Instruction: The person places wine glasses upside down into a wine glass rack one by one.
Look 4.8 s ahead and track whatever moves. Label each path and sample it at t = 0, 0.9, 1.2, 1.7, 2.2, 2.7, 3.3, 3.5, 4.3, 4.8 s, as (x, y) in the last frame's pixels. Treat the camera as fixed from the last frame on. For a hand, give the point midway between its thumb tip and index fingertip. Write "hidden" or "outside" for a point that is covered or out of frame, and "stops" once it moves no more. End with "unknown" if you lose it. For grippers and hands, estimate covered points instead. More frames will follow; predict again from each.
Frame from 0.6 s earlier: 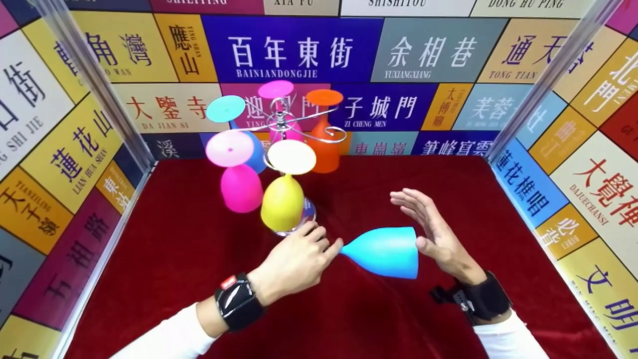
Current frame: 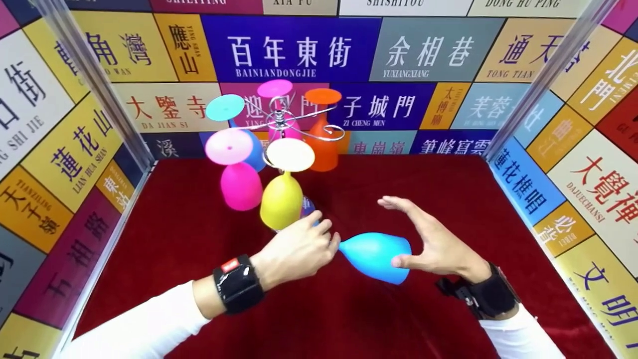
blue plastic wine glass: (371, 255) (373, 238) (374, 233) (371, 233) (372, 228) (372, 223) (379, 202) (380, 189) (376, 168) (355, 154)
left hand: (338, 239) (344, 222) (347, 215) (349, 215) (361, 211) (372, 218) (388, 229) (381, 237) (359, 258) (356, 269)
right hand: (392, 225) (378, 228) (376, 229) (370, 231) (372, 227) (374, 223) (379, 203) (381, 192) (379, 163) (358, 149)

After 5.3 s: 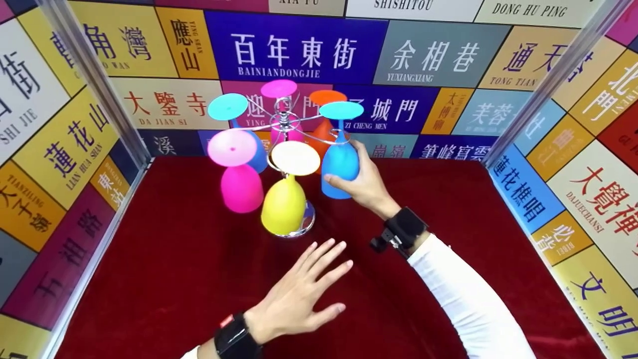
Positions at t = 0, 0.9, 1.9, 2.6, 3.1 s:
blue plastic wine glass: (340, 160) (324, 171) (340, 173) (335, 174) (332, 174)
right hand: (343, 154) (326, 166) (342, 168) (341, 170) (352, 179)

